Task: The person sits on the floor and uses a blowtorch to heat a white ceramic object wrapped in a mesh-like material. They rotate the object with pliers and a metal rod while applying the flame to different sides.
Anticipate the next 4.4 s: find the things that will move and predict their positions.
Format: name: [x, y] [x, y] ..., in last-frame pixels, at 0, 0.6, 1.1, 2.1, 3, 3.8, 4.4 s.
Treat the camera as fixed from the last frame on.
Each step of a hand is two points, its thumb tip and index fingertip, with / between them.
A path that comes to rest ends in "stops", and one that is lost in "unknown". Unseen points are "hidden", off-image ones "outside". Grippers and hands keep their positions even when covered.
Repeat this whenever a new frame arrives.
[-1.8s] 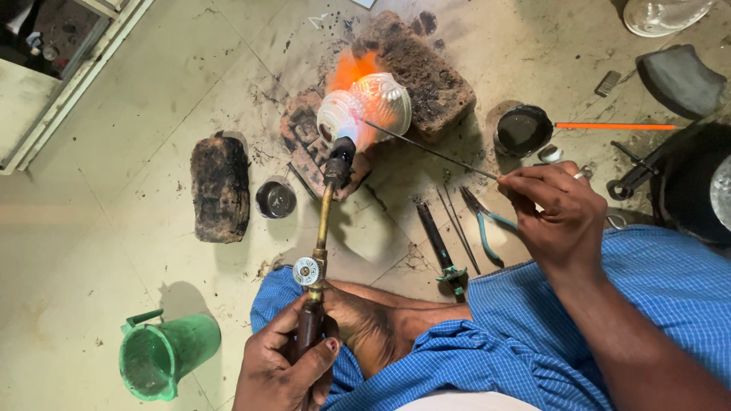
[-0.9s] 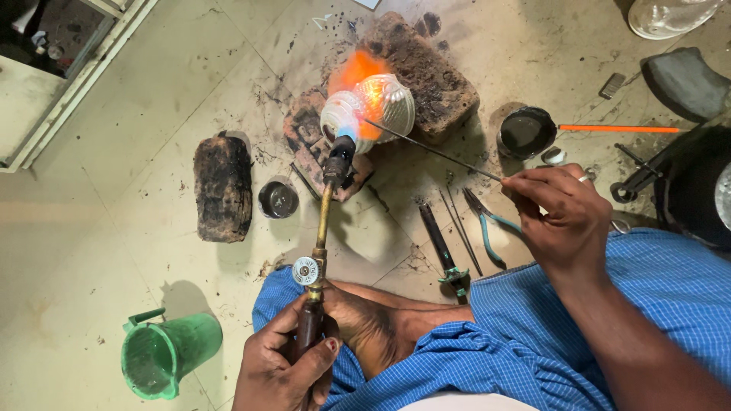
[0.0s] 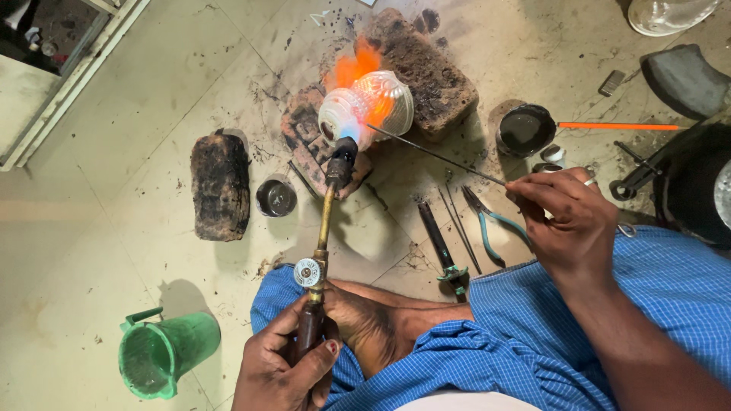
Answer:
left hand: [335, 343]/[324, 293] [336, 343]/[328, 295] [327, 350]/[324, 297] [329, 347]/[321, 298] [334, 343]/[325, 294] [330, 344]/[322, 294] [321, 349]/[317, 300]
right hand: [519, 194]/[512, 184] [518, 193]/[512, 182] [517, 191]/[511, 182] [516, 189]/[512, 179] [512, 183]/[506, 175] stops

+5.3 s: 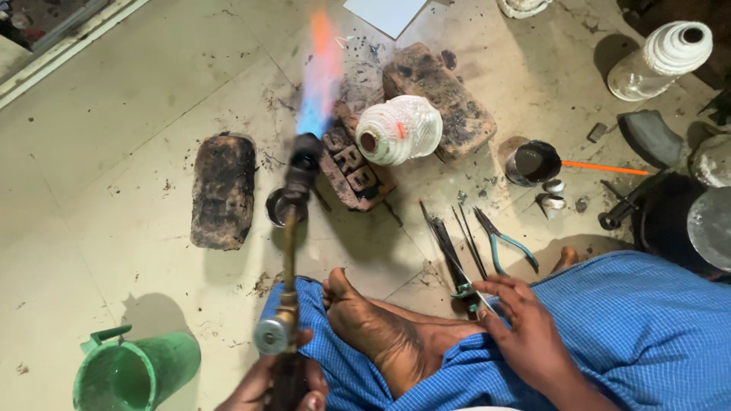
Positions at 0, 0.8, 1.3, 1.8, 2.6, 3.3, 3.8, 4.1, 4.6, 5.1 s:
brass blowtorch: [289, 274] [327, 278] [294, 276] [279, 275] [294, 272] [287, 279] [294, 275] [327, 246] [347, 218] [333, 216]
long thin metal rod: [460, 271] [488, 284] [488, 284] [468, 241] [446, 205] stops
teal-handled pliers: [500, 239] [500, 239] [500, 239] [500, 239] [513, 229] [501, 227] [516, 189] [497, 150] [468, 116] [470, 128]
left hand: [318, 397]/[309, 327] [337, 371]/[324, 322] [320, 341]/[316, 318] [308, 329]/[305, 311] [323, 326]/[316, 309] [315, 333]/[311, 314] [319, 331]/[313, 312] [349, 313]/[339, 287] [362, 283]/[351, 258] [355, 272]/[343, 255]
right hand: [483, 310]/[478, 282] [320, 362]/[297, 327] [530, 254]/[538, 244] [506, 277]/[503, 282] [518, 241]/[529, 235] [518, 243]/[530, 223] [527, 207]/[512, 208] [505, 150]/[503, 172] [473, 117]/[480, 130] [476, 128]/[488, 147]

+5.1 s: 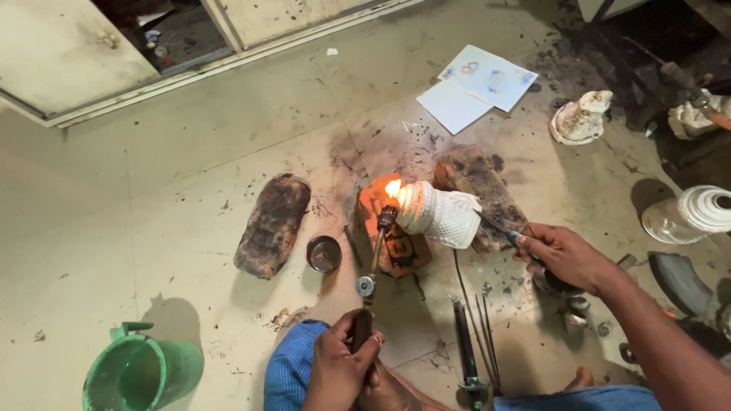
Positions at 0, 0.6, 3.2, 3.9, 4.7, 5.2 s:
brass blowtorch: [372, 276] [371, 303] [436, 309] [412, 327] [347, 311] [344, 302]
teal-handled pliers: [512, 235] [476, 274] [472, 306] [476, 297] [466, 278] [473, 278]
white textured hollow ornament: [440, 215] [448, 208] [443, 221] [449, 213] [472, 220] [480, 216]
left hand: [379, 336]/[370, 316] [373, 378]/[361, 344] [382, 337]/[374, 312] [386, 342]/[378, 317] [376, 362]/[367, 337] [371, 360]/[361, 335]
right hand: [519, 237]/[526, 257] [485, 272]/[478, 290] [343, 289]/[348, 297] [484, 316]/[467, 324] [468, 291]/[457, 302] [471, 297]/[459, 305]

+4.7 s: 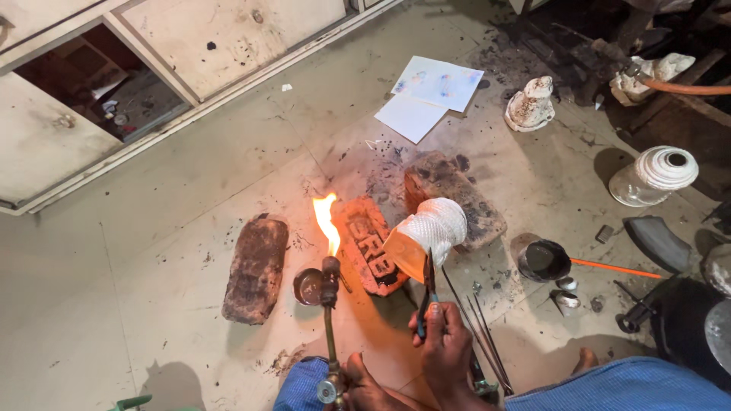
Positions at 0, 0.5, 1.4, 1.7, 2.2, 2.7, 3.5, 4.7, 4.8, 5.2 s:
brass blowtorch: [331, 348] [326, 339] [333, 341] [332, 342] [332, 339] [333, 339] [342, 344] [342, 337] [341, 336] [367, 336]
teal-handled pliers: [429, 295] [435, 294] [433, 279] [433, 277] [436, 281] [424, 266] [406, 266] [409, 271] [406, 276] [512, 236]
white textured hollow ornament: [427, 235] [435, 229] [438, 219] [436, 219] [442, 225] [440, 215] [432, 217] [435, 222] [435, 223] [431, 217]
left hand: [368, 395]/[356, 371] [362, 394]/[349, 370] [357, 395]/[342, 371] [356, 393]/[341, 370] [355, 395]/[336, 367] [356, 398]/[340, 373] [365, 404]/[355, 378] [366, 398]/[363, 378] [367, 396]/[363, 377] [384, 408]/[372, 373]
right hand: [434, 307]/[426, 320] [438, 313]/[430, 322] [436, 292]/[430, 301] [438, 292]/[429, 304] [442, 294]/[431, 307] [421, 281]/[420, 293] [398, 277]/[403, 277] [407, 277]/[407, 294] [408, 285]/[408, 300] [511, 249]/[526, 254]

